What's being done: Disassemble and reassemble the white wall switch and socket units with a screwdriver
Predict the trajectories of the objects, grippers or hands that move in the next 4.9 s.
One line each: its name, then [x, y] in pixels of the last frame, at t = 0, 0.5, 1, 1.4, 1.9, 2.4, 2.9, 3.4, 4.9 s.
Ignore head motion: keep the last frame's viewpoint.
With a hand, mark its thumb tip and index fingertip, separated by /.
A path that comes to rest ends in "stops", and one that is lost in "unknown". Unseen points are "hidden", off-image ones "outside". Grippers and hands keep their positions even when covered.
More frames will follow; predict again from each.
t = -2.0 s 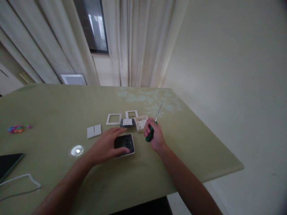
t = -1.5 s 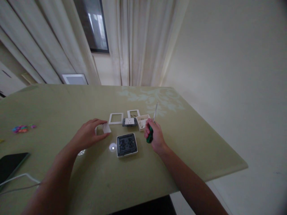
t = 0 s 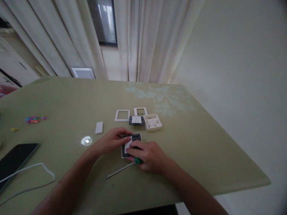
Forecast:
green-handled screwdriver: [134, 163] [134, 166] [155, 132] [156, 131] [145, 134] [142, 136] [142, 137] [143, 135] [142, 138]
white switch rocker: [99, 127] [99, 127] [100, 125] [125, 131] [136, 143] stops
left hand: [131, 139]/[133, 137] [132, 139]/[132, 138] [103, 126]/[104, 122] [125, 124]/[126, 123] [135, 135]/[136, 134] [135, 137]/[138, 136] [134, 136]/[137, 136] [135, 137]/[137, 136] [136, 137]/[138, 137]
right hand: [130, 159]/[128, 153] [129, 161]/[128, 155] [145, 130]/[143, 134] [145, 129]/[144, 133] [135, 142]/[137, 137] [134, 146]/[137, 138] stops

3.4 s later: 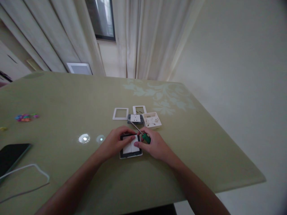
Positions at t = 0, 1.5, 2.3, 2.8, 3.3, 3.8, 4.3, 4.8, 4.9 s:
green-handled screwdriver: [143, 134] [141, 137] [141, 136] [146, 129] [154, 125] [156, 123] [206, 112] [198, 114] [186, 113]
dark switch base in white box: [131, 146] [131, 147] [131, 147] [132, 147] [132, 147] [132, 147] [171, 142] [199, 132] [192, 129]
white switch rocker: [127, 147] [127, 147] [127, 147] [127, 147] [127, 147] [128, 147] [171, 140] [188, 128] [191, 126]
white switch rocker: [135, 144] [134, 144] [134, 144] [134, 145] [134, 145] [135, 146] [175, 140] [193, 128] [196, 126]
white switch frame: [121, 113] [121, 113] [121, 113] [119, 119] [131, 144] [131, 146] [172, 140] [201, 131] [194, 126]
left hand: [134, 136]/[136, 135] [135, 137]/[137, 136] [136, 138]/[136, 135] [118, 124]/[117, 122] [131, 151]/[130, 141] [130, 157]/[135, 135] [174, 152]/[172, 133] [185, 137]/[188, 122] [173, 133]/[176, 119]
right hand: [134, 145]/[137, 136] [134, 145]/[137, 136] [133, 141]/[137, 135] [139, 132]/[140, 133] [146, 125]/[147, 129] [149, 123]/[150, 127] [197, 108]/[193, 112] [195, 111]/[191, 108] [182, 111]/[179, 110]

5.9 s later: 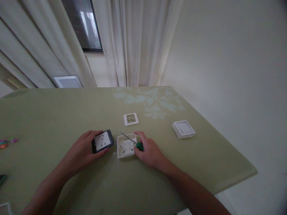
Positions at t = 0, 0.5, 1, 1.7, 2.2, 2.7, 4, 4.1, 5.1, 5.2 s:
green-handled screwdriver: [137, 144] [143, 138] [140, 140] [140, 141] [146, 133] [154, 126] [152, 127] stops
gray and white socket module: [102, 141] [121, 146] [123, 151] stops
white socket back box: [127, 146] [132, 148] [133, 151] [133, 153] [124, 165] stops
small metal screw: hidden [132, 120] [132, 120] [132, 120] [132, 120] hidden [116, 135] [114, 138] [116, 151] [115, 151]
left hand: [108, 148]/[105, 133] [123, 156]/[122, 135] [124, 162]/[125, 141] [121, 162]/[122, 141] [125, 147]/[124, 134] [135, 119]/[133, 118] [116, 136]/[118, 134] [114, 139]/[115, 137] [115, 151]/[117, 153] [115, 151]/[117, 153]
right hand: [135, 149]/[134, 133] [136, 141]/[133, 135] [133, 144]/[131, 138] [132, 148]/[130, 139] [138, 134]/[138, 132] [147, 125]/[145, 125] [146, 127]/[144, 127] [145, 128]/[143, 127] [146, 129]/[145, 128] [146, 129]/[145, 128]

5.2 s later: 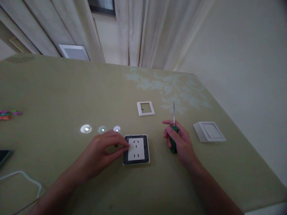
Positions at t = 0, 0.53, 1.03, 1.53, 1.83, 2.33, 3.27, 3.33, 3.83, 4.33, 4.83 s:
green-handled screwdriver: [174, 127] [174, 126] [175, 126] [175, 126] [175, 126] [162, 133] [152, 145] [152, 144] [153, 141] stops
right hand: [167, 126]/[163, 123] [167, 126]/[164, 123] [167, 126]/[164, 123] [167, 126]/[164, 123] [167, 125]/[164, 122] [151, 145]/[153, 132] [143, 168]/[143, 137] [144, 168]/[143, 137] [143, 167]/[146, 135] [142, 164]/[144, 134] [143, 164]/[144, 134]

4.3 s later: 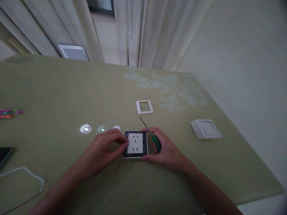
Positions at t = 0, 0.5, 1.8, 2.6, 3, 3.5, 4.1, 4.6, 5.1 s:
left hand: [126, 143]/[127, 145] [127, 143]/[128, 145] [126, 143]/[128, 145] [127, 144]/[129, 145] [126, 144]/[129, 145] [127, 144]/[129, 145] [128, 157]/[131, 130] [127, 159]/[130, 131] [130, 158]/[133, 133]
right hand: [141, 160]/[143, 131] [142, 160]/[143, 132] [145, 159]/[144, 132] [143, 161]/[143, 132] [144, 161]/[144, 132] [144, 161]/[144, 132] [146, 159]/[143, 132] [147, 159]/[144, 131] [154, 141]/[147, 125]

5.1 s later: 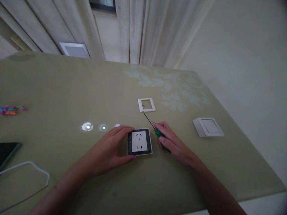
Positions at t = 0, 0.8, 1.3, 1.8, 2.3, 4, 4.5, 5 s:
green-handled screwdriver: [157, 131] [151, 126] [140, 125] [141, 125] [140, 124] [130, 135] [127, 129] [129, 132]
right hand: [156, 139]/[149, 123] [143, 112]/[154, 99] [131, 117]/[137, 112] [133, 116]/[137, 110] [134, 115]/[139, 110] [131, 133]/[106, 115] [126, 129]/[107, 108] [127, 133]/[116, 116]

